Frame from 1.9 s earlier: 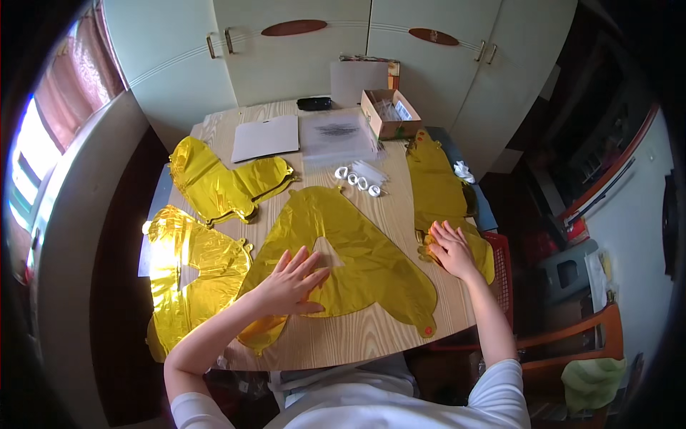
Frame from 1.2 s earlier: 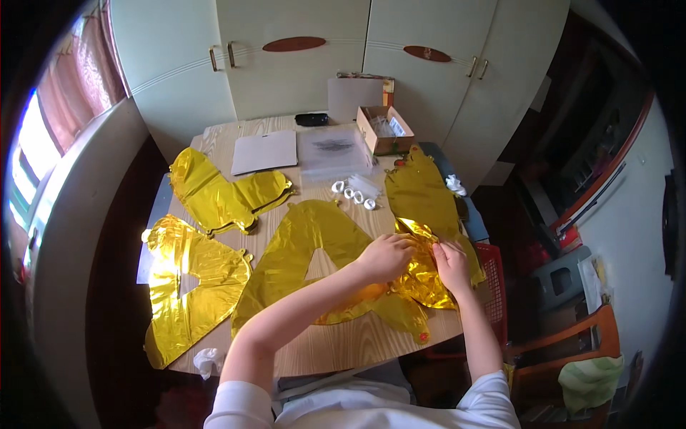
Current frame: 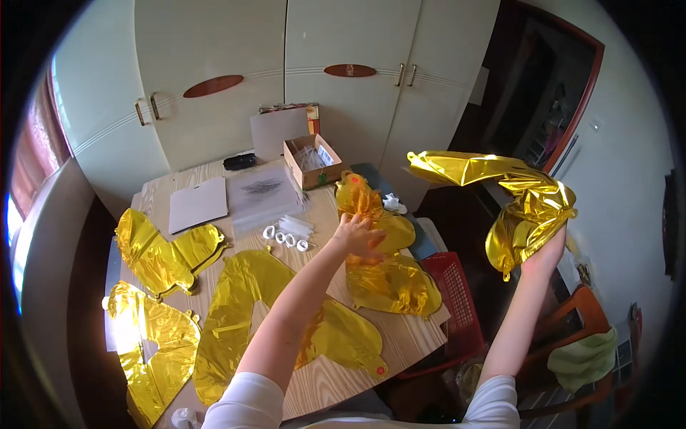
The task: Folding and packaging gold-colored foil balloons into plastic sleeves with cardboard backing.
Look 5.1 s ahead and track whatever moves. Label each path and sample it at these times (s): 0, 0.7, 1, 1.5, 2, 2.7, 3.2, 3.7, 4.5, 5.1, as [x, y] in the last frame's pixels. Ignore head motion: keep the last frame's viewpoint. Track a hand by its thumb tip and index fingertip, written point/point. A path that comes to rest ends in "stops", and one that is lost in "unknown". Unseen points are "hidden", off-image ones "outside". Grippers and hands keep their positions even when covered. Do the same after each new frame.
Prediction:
gold foil letter balloon with red valve dot: [525, 204] [406, 260] [355, 323] [342, 360] [281, 326] [285, 333] [283, 337] [287, 340] stops
left hand: [383, 261]/[382, 231] [352, 219]/[342, 227] [272, 267]/[291, 275] [321, 348]/[326, 338] [236, 307]/[241, 312] [244, 298]/[234, 302] [239, 303]/[236, 311] [263, 321]/[251, 287] [270, 337]/[261, 303] [270, 336]/[260, 303]
right hand: [562, 211]/[547, 193] [415, 313]/[408, 294] [323, 396]/[319, 384] [312, 423]/[308, 412] [294, 407]/[288, 390] [296, 302]/[296, 275] [294, 310]/[291, 275] [305, 312]/[297, 286] [362, 393]/[353, 390] [355, 399]/[351, 383]

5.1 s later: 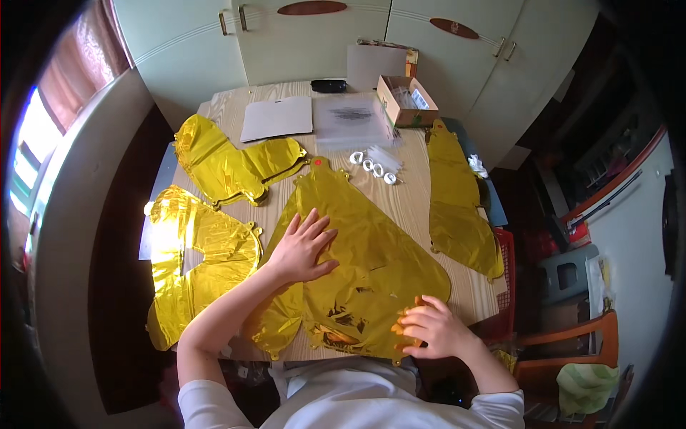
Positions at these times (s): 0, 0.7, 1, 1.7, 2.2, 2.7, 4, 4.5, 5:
gold foil letter balloon with red valve dot: [354, 273] [354, 269] [333, 269] stops
gold foil L-shaped balloon: [228, 167] [228, 167] [228, 167] [223, 162] [224, 162] [226, 161] [246, 56] [277, 176] [310, 202]
left hand: [334, 265]/[333, 228] [336, 261]/[334, 227] [305, 228]/[302, 203] [212, 203]/[211, 193] [218, 207]/[219, 191] [223, 207]/[218, 187] [231, 208]/[229, 191] [219, 178]/[231, 183] [279, 204]/[280, 189]
right hand: [405, 349]/[405, 332] [402, 302]/[400, 272] [369, 260]/[363, 229] [236, 198]/[239, 194] [235, 186]/[239, 184] [237, 182]/[245, 176] [264, 27]/[271, 20] [273, 235]/[265, 236] [301, 273]/[297, 272]

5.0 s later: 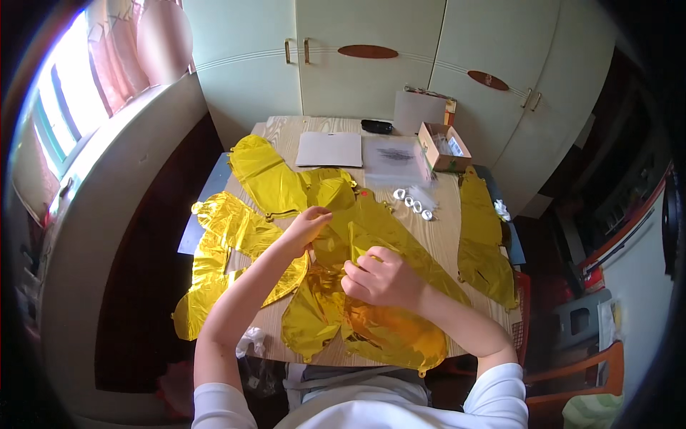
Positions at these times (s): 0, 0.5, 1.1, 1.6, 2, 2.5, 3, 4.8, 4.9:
gold foil L-shaped balloon: [359, 225] [406, 220] [383, 278] [379, 280] stops
left hand: [330, 224]/[330, 212] [366, 198]/[362, 169] [355, 274]/[356, 245] [348, 282]/[348, 254] [354, 284]/[349, 263] [390, 294]/[389, 256] [390, 295]/[392, 256] unknown
right hand: [351, 281]/[349, 279] [410, 286]/[412, 283] [408, 284]/[408, 266] [410, 286]/[410, 267] [410, 285]/[410, 267] [412, 285]/[411, 267] [412, 271]/[412, 261] [388, 243]/[386, 225] [388, 244]/[386, 227]

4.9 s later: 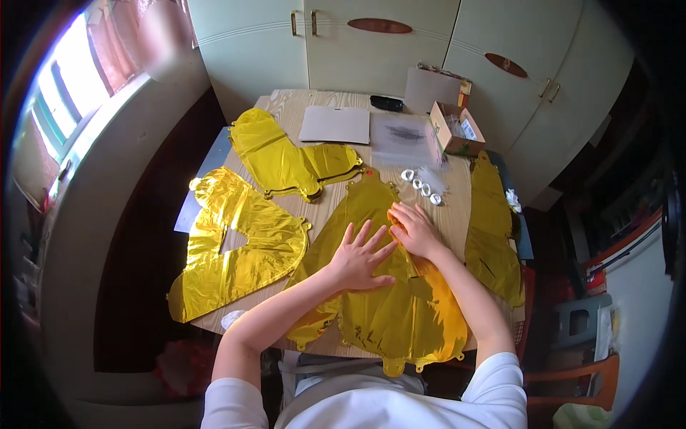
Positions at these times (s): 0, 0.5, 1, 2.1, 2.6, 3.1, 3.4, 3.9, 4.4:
right hand: [392, 228]/[391, 209] [414, 252]/[426, 234] [427, 249]/[426, 237] [417, 274]/[422, 274] [420, 274]/[425, 274] [403, 272]/[400, 248] [400, 274]/[399, 240] [401, 281]/[399, 228] [403, 284]/[401, 221]

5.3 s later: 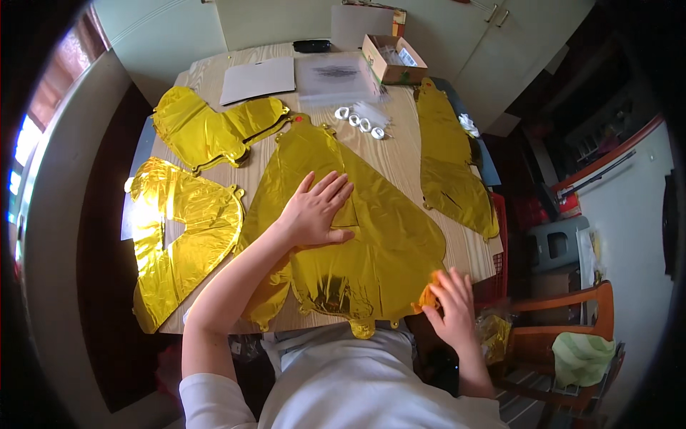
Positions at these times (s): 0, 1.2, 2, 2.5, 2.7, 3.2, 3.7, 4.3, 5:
right hand: [424, 306]/[436, 283] [319, 324]/[319, 320] [370, 303]/[366, 276] [365, 307]/[363, 278] [364, 312]/[363, 274] [368, 320]/[358, 253] [372, 299]/[374, 265] [367, 292]/[356, 270] [365, 305]/[360, 248]

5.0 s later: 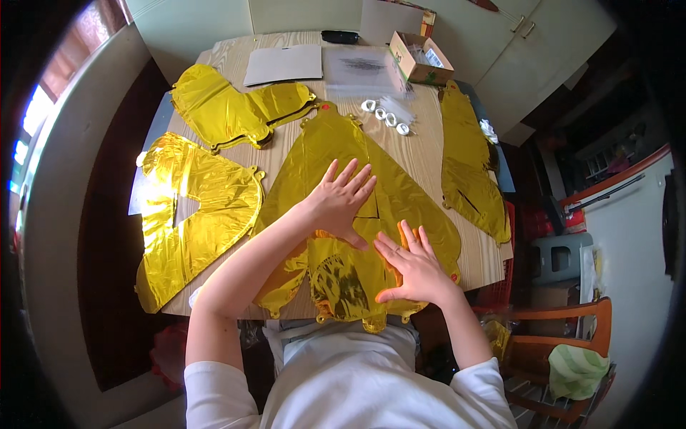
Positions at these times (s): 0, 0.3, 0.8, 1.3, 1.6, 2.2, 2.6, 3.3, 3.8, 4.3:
gold foil letter balloon with red valve dot: [394, 284] [394, 284] [394, 284] [398, 278] [371, 276] [360, 282] stops
right hand: [378, 298]/[377, 241] [379, 308]/[377, 257] [429, 310]/[442, 309] [388, 312]/[394, 308] [367, 322]/[371, 315] [374, 295]/[376, 267] [372, 298]/[371, 268] [374, 308]/[361, 261] [379, 325]/[366, 291] [388, 294]/[381, 267]

